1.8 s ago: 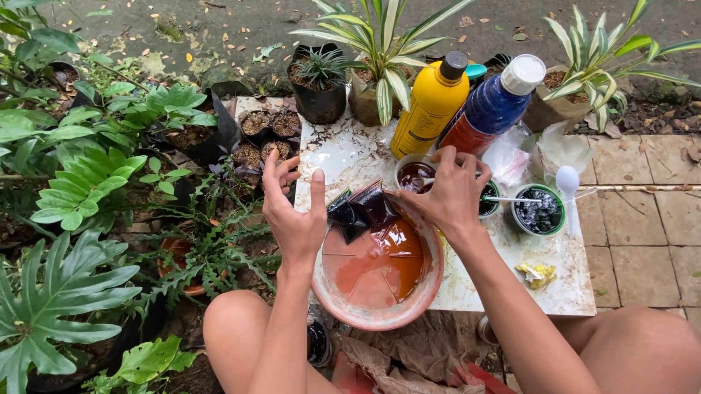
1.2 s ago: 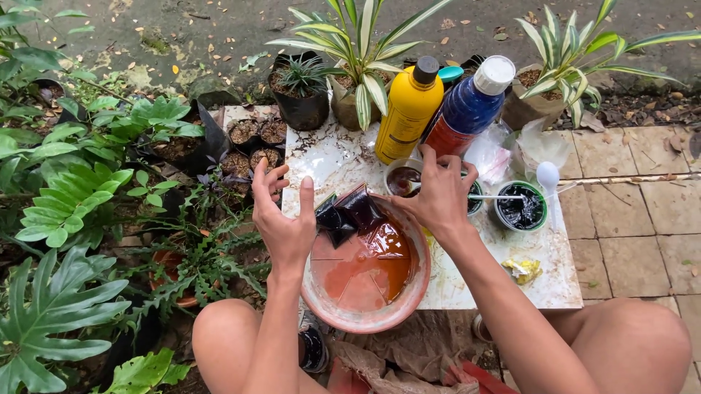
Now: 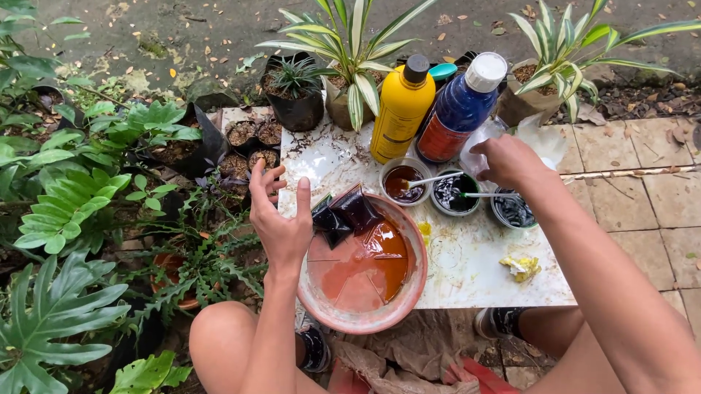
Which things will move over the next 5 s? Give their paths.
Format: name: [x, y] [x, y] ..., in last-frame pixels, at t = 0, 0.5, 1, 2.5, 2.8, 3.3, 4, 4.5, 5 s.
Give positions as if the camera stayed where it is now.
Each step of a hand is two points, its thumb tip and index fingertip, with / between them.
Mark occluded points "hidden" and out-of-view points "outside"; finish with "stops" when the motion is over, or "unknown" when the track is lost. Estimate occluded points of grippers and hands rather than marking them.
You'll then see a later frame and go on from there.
small clear zip bag: hidden hidden hidden [423, 267] [431, 264] [437, 254] [427, 238] [438, 251] [445, 247]
left hand: [305, 180]/[261, 160] [306, 179]/[262, 160] [306, 179]/[262, 160] [412, 264]/[414, 223] [415, 276]/[423, 239] [432, 266]/[425, 237] [437, 273]/[424, 240] [437, 274]/[433, 244] [435, 279]/[434, 243]
right hand: [479, 177]/[471, 154] [484, 175]/[475, 160] [487, 163]/[487, 161] [440, 274]/[440, 290] [450, 262]/[451, 263] [437, 272]/[447, 266] [437, 274]/[436, 262] [443, 274]/[439, 265] [438, 276]/[436, 263]

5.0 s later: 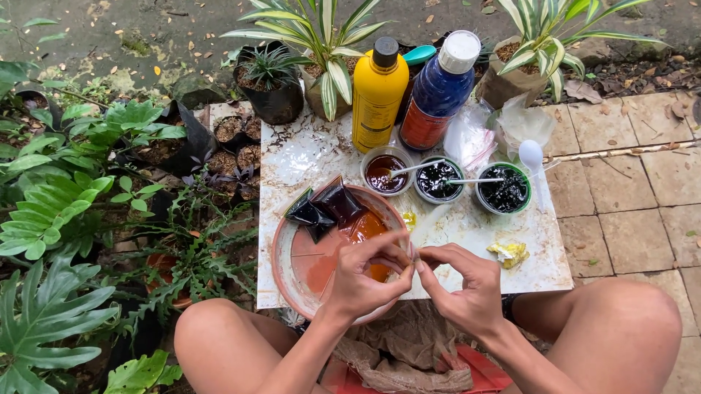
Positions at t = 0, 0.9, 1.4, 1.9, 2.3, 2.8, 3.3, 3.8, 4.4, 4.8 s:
small clear zip bag: [423, 235] [420, 255] [425, 253] [418, 266] [409, 250] [406, 247] [420, 246] [429, 259] [392, 227] [400, 235]
left hand: [414, 268]/[411, 232] [411, 269]/[402, 228] [398, 261]/[399, 241] [408, 266]/[420, 256] [398, 258]/[404, 255] [396, 265]/[402, 247] [423, 286]/[429, 270] [429, 304]/[435, 286] [366, 237]/[350, 195] [369, 230]/[376, 231]
right hand: [417, 266]/[414, 252] [426, 265]/[428, 271] [426, 267]/[430, 276] [412, 278]/[423, 284] [422, 266]/[425, 274] [407, 281]/[399, 256] [429, 285]/[433, 283] [424, 280]/[420, 234] [424, 272]/[417, 256] [434, 258]/[425, 237]

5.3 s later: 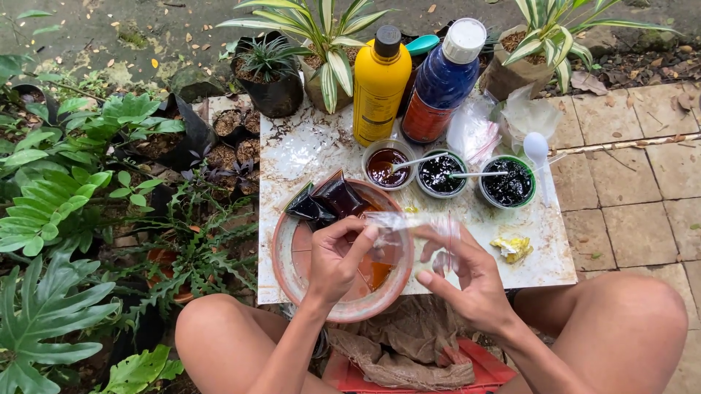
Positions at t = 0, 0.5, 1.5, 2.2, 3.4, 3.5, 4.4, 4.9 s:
small clear zip bag: [409, 236] [414, 267] [398, 268] [411, 240] [401, 233] [395, 228] [386, 251] [364, 235]
left hand: [374, 230]/[382, 230] [406, 253]/[407, 251] [396, 258]/[394, 230] [379, 245]/[367, 193] [420, 269]/[418, 256] [421, 268]/[415, 256] [391, 260]/[377, 266] [369, 237]/[353, 243]
right hand: [418, 274]/[415, 232] [406, 299]/[390, 279] [414, 297]/[403, 322] [437, 260]/[414, 254] [400, 295]/[414, 260] [404, 290]/[416, 251] [462, 233]/[475, 212] [431, 193]/[468, 160]

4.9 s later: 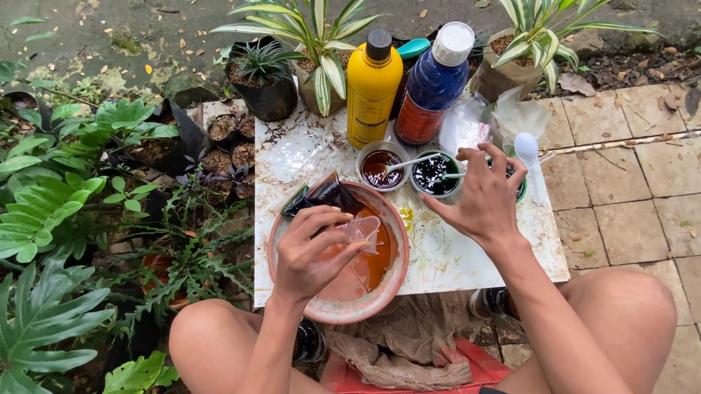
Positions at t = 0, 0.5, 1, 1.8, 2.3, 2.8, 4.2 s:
small clear zip bag: [359, 234] [354, 231] [350, 229] [347, 223] [346, 213] [350, 215] [360, 223]
green-rimmed plastic cup of green dye: [506, 181] [506, 181] [500, 182] [499, 181] [501, 190] [487, 211] [442, 235]
left hand: [364, 237]/[348, 242] [364, 243]/[345, 235] [356, 231]/[344, 233] [351, 230]/[347, 233] [354, 228]/[349, 230] [356, 230]/[351, 230] [361, 234]/[359, 236]
right hand: [425, 193]/[461, 159] [472, 197]/[532, 150] [478, 205]/[533, 173] [476, 196]/[535, 173] [478, 205]/[537, 182] [466, 229]/[521, 203] [428, 257]/[470, 228]

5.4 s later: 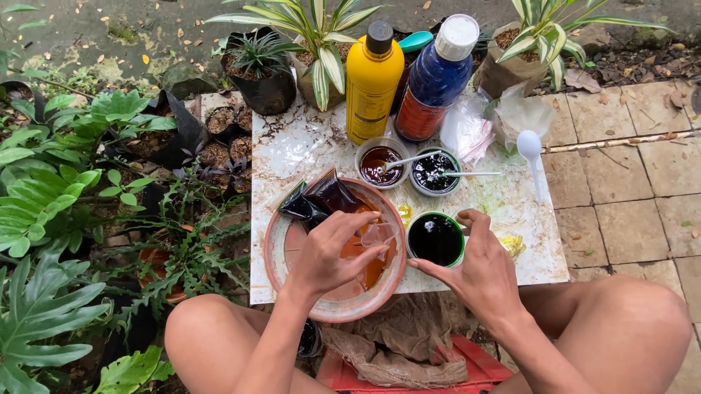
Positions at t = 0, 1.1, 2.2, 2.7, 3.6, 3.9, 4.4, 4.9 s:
small clear zip bag: [376, 238] [384, 234] stops
clear green-stained plastic spoon: hidden [461, 224] [458, 226] [450, 229] [461, 220] [463, 221] [455, 215] [417, 223]
left hand: [383, 247]/[379, 217] [392, 249]/[390, 215] [394, 252]/[394, 212] [395, 250]/[393, 212] [396, 251]/[392, 211] [395, 252]/[390, 210] [397, 254]/[385, 199] [400, 252]/[388, 197]
right hand: [417, 262]/[466, 219] [453, 208]/[452, 211] [476, 208]/[475, 206] [450, 225]/[448, 215] [472, 205]/[462, 206] [489, 197]/[481, 198] [501, 191]/[490, 192] [440, 221]/[435, 218]

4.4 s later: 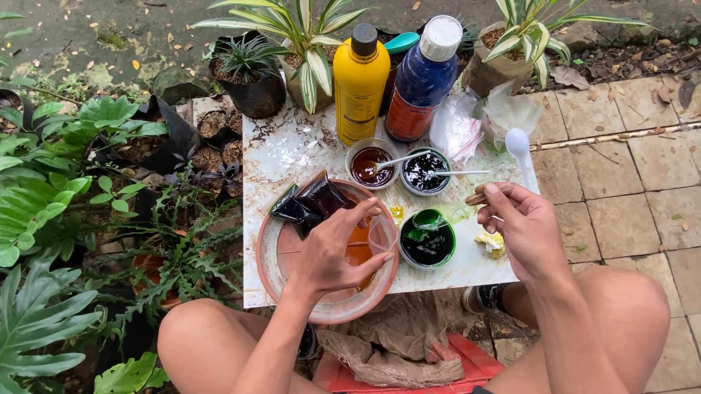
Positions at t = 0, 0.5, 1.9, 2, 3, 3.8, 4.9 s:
clear green-stained plastic spoon: [447, 213] [407, 222] [440, 225] [441, 224] [454, 219] [406, 220] [397, 237]
left hand: [389, 253]/[376, 199] [392, 252]/[379, 196] [384, 245]/[379, 206] [384, 245]/[380, 206] [388, 248]/[374, 203] [388, 245]/[378, 199] [382, 241]/[380, 215]
right hand: [491, 189]/[480, 190] [430, 220]/[425, 217] [457, 205]/[454, 206] [453, 207]/[451, 207] [487, 193]/[484, 199] [428, 221]/[428, 215] [410, 243]/[403, 245]

